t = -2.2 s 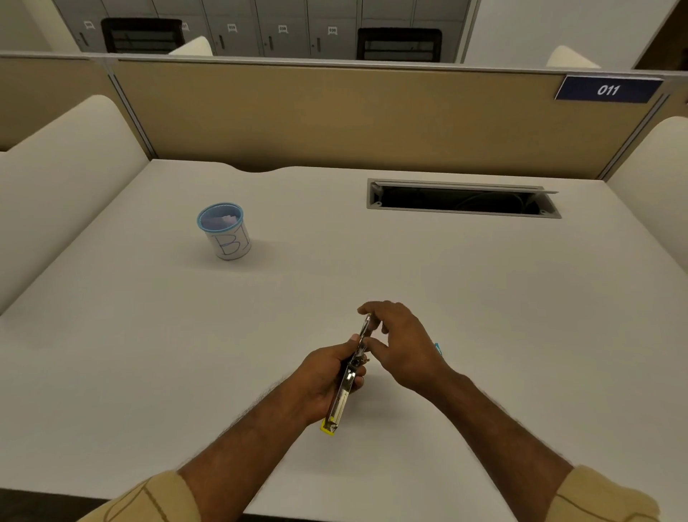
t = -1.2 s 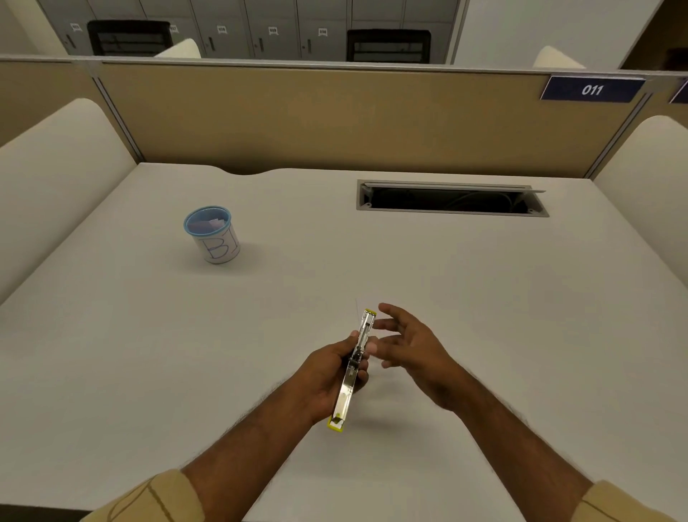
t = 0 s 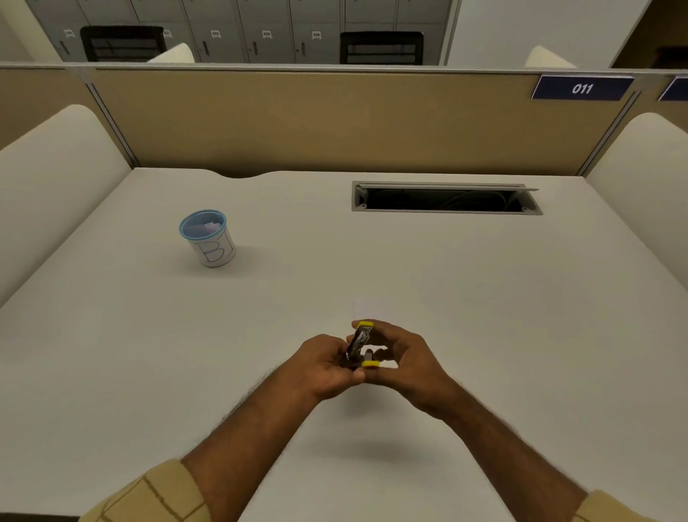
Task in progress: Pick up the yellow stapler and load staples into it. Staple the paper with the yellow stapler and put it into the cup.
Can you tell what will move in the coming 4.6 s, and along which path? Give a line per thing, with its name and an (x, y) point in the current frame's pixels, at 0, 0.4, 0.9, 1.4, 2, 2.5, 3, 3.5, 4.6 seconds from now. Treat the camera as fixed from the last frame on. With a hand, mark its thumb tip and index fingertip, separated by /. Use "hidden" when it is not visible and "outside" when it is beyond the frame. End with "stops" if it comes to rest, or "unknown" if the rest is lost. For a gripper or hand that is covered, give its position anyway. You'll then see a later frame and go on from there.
yellow stapler: (363, 344) (397, 338) (451, 341) (444, 336) hidden hidden (447, 338) (409, 321) (396, 324)
small white paper: (371, 311) (371, 311) (384, 320) (381, 315) (390, 315) (393, 324) (368, 308) (377, 296) (384, 312)
left hand: (358, 344)/(362, 345) (357, 334)/(358, 329) (376, 333)/(364, 302) (376, 326)/(368, 312) (391, 320)/(387, 319) (377, 308)/(380, 314) (349, 302)/(351, 305) (358, 296)/(359, 298) (368, 308)/(371, 313)
right hand: (356, 374)/(355, 325) (392, 332)/(395, 322) (430, 327)/(440, 328) (425, 337)/(446, 333) (393, 300)/(390, 307) (398, 302)/(393, 308) (438, 339)/(457, 339) (407, 318)/(400, 320) (396, 326)/(395, 332)

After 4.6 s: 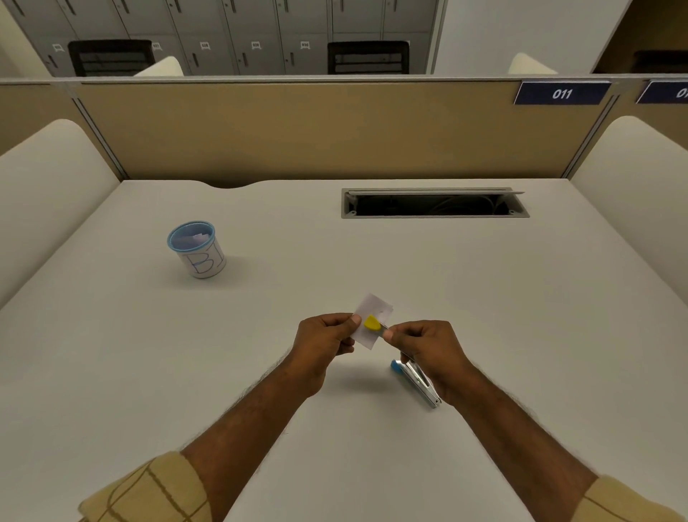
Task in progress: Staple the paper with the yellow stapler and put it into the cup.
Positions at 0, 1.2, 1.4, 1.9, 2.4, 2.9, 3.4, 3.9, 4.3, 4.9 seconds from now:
yellow stapler: (385, 330) (423, 333) (440, 330) (444, 337) hidden hidden hidden hidden (453, 356) hidden
small white paper: (370, 320) (356, 325) (355, 324) (352, 319) (376, 303) (371, 297) (363, 300) (360, 292) (370, 278) (361, 272)
left hand: (357, 315)/(360, 320) (355, 323)/(354, 325) (355, 327)/(352, 327) (353, 327)/(348, 319) (359, 302)/(366, 287) (326, 295)/(342, 274) (348, 286)/(358, 283) (348, 278)/(357, 274) (354, 281)/(362, 268) (339, 274)/(318, 231)
right hand: (385, 333)/(385, 339) (416, 328)/(416, 336) (434, 333)/(443, 343) (437, 335)/(458, 339) (394, 294)/(385, 309) (391, 296)/(389, 303) (380, 295)/(378, 303) (378, 290)/(374, 297) (383, 280)/(382, 275) (382, 275)/(377, 272)

